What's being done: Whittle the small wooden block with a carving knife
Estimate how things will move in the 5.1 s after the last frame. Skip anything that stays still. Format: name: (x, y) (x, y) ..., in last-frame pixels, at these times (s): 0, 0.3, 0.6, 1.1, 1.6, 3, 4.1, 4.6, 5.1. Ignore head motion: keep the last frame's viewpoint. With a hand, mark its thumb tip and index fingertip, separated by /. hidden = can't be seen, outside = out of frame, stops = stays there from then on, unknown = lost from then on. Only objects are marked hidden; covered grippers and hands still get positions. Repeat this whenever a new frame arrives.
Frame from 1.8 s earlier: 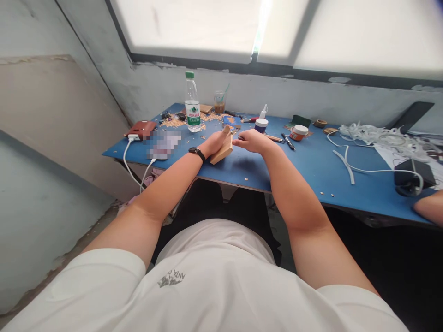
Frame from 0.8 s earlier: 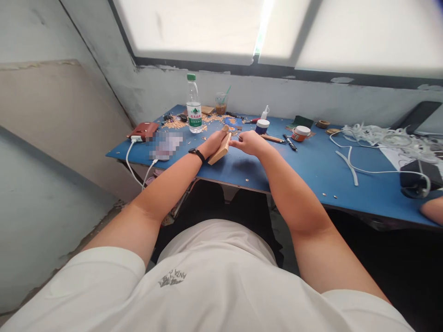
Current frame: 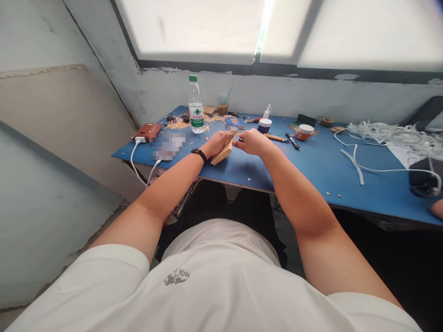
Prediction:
left hand: (233, 130)/(226, 144) (235, 128)/(227, 143) (229, 130)/(225, 142) (232, 127)/(228, 142) (230, 132)/(229, 144) (236, 119)/(229, 140) (237, 125)/(230, 144) (232, 134)/(231, 145) (234, 131)/(229, 144)

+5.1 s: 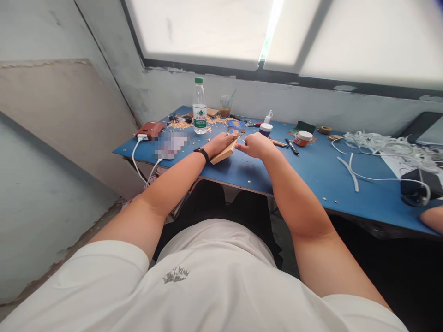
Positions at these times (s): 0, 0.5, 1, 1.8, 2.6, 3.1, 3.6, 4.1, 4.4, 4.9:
left hand: (236, 134)/(231, 146) (236, 125)/(232, 145) (234, 127)/(229, 142) (235, 125)/(229, 145) (234, 129)/(229, 144) (235, 135)/(229, 146) (234, 134)/(229, 146) (232, 139)/(230, 145) (231, 134)/(229, 145) (239, 126)/(231, 145)

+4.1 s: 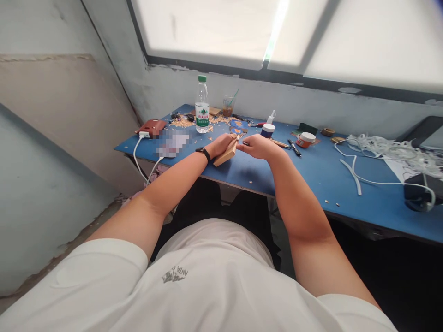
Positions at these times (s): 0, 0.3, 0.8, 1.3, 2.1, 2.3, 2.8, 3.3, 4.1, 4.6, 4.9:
left hand: (234, 138)/(232, 145) (233, 134)/(231, 144) (241, 126)/(233, 144) (235, 138)/(233, 145) (243, 124)/(232, 144) (240, 129)/(233, 145) (242, 131)/(234, 148) (243, 129)/(236, 146) (237, 133)/(233, 145) (239, 127)/(232, 144) (242, 126)/(233, 144)

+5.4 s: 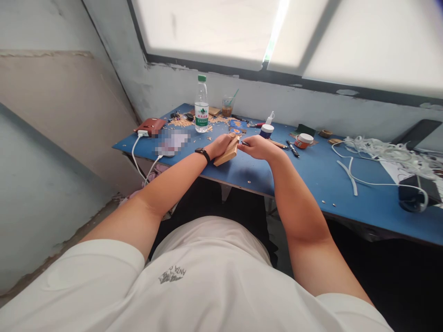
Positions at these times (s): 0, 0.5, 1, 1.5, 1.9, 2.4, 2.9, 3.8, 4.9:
left hand: (233, 135)/(231, 144) (235, 135)/(230, 146) (242, 130)/(233, 146) (243, 126)/(235, 145) (237, 134)/(235, 145) (238, 135)/(235, 146) (240, 130)/(233, 147) stops

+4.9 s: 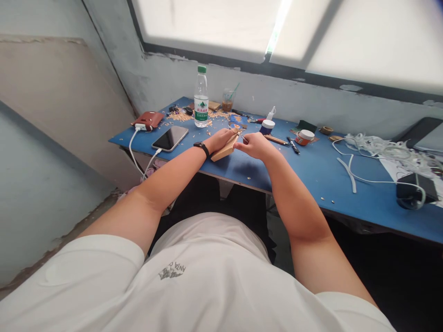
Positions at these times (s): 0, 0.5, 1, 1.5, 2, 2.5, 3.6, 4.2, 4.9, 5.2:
left hand: (240, 127)/(233, 143) (238, 136)/(232, 143) (237, 132)/(231, 142) stops

